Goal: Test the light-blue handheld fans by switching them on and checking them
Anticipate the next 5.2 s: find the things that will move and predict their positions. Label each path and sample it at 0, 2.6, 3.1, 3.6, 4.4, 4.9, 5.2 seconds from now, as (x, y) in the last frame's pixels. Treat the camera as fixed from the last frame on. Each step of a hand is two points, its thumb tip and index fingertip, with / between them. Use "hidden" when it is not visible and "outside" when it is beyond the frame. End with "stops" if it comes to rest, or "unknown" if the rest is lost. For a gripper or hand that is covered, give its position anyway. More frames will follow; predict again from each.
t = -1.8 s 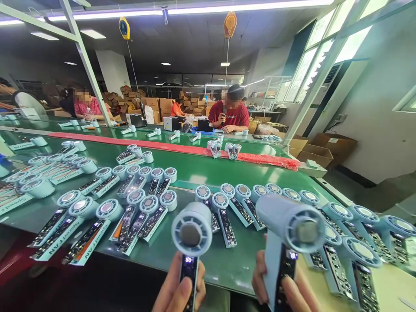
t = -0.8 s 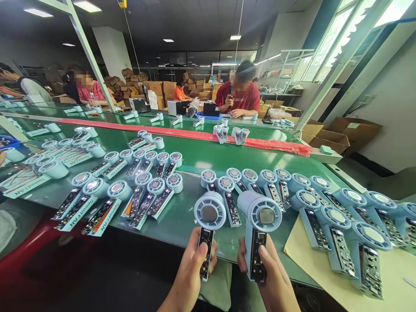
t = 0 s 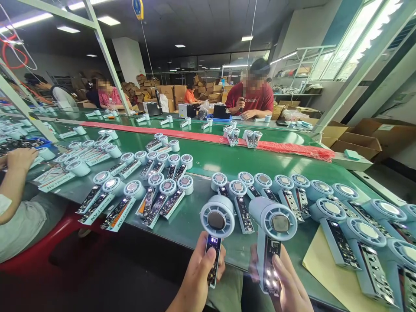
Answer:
light-blue handheld fan: (214, 237) hidden (260, 141) (264, 140) stops
light-blue handheld fan: (273, 243) hidden (270, 139) (272, 141) stops
light-blue handheld fan: hidden (169, 132) (169, 132) (169, 132) (169, 132) (169, 132) (180, 137)
light-blue handheld fan: hidden (174, 135) (174, 135) (174, 135) (174, 135) (174, 135) (186, 141)
light-blue handheld fan: hidden (184, 146) (184, 146) (184, 146) (133, 137) stops

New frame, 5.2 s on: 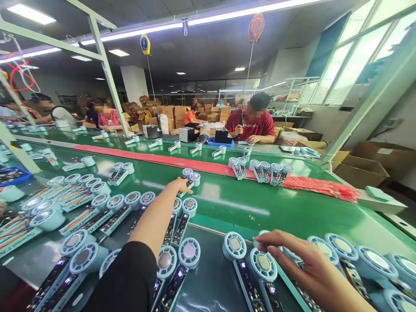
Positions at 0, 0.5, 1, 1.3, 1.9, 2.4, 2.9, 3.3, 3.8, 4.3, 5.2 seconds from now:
light-blue handheld fan: (185, 178) (210, 189) outside outside (201, 311) stops
light-blue handheld fan: (192, 184) (220, 203) outside outside outside stops
left hand: (190, 188)/(187, 183) (209, 213)/(200, 205) outside outside outside outside outside outside outside outside outside/(191, 296)
right hand: (269, 248)/(256, 244) outside outside outside outside outside outside outside outside outside outside

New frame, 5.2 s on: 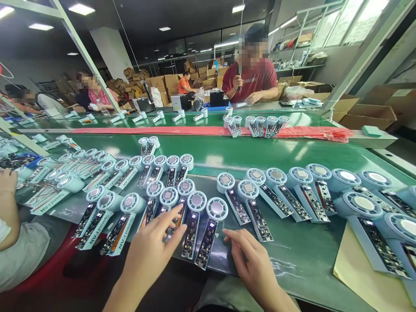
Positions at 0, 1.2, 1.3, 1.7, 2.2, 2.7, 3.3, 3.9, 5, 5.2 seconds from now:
light-blue handheld fan: (151, 146) hidden hidden (235, 248) (247, 277) (271, 265) (271, 259) (273, 249) (271, 244) (271, 244)
light-blue handheld fan: (143, 146) hidden hidden (229, 218) (232, 254) (254, 246) (249, 246) (251, 242) (248, 239) (248, 239)
light-blue handheld fan: (232, 196) (232, 196) (232, 196) (231, 187) (231, 176) stops
light-blue handheld fan: (254, 208) (254, 208) (254, 208) (254, 208) (251, 195) (248, 184) stops

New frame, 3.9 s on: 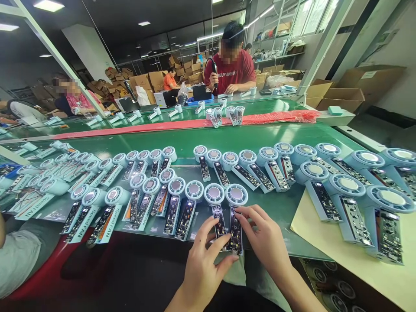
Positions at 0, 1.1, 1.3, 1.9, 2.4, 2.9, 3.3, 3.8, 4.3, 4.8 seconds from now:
left hand: (232, 255)/(231, 238) (237, 246)/(230, 224) (237, 245)/(231, 226) (232, 252)/(223, 222) (224, 246)/(221, 223) (224, 249)/(218, 216) (222, 250)/(219, 216) (221, 246)/(221, 223) stops
right hand: (238, 215)/(233, 214) (239, 206)/(236, 192) (239, 206)/(234, 196) (255, 230)/(239, 220) (250, 232)/(234, 224) (249, 228)/(232, 215) (251, 226)/(234, 217) (250, 229)/(234, 222) stops

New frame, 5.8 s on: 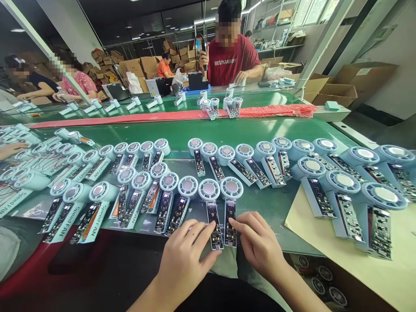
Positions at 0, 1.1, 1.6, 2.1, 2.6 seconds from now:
small white sticker: hidden hidden hidden outside (380, 240)
left hand: (215, 246)/(215, 224) (217, 244)/(218, 224) outside outside outside/(390, 249)
right hand: (243, 229)/(228, 222) (246, 230)/(229, 222) outside outside (381, 243)/(365, 231)

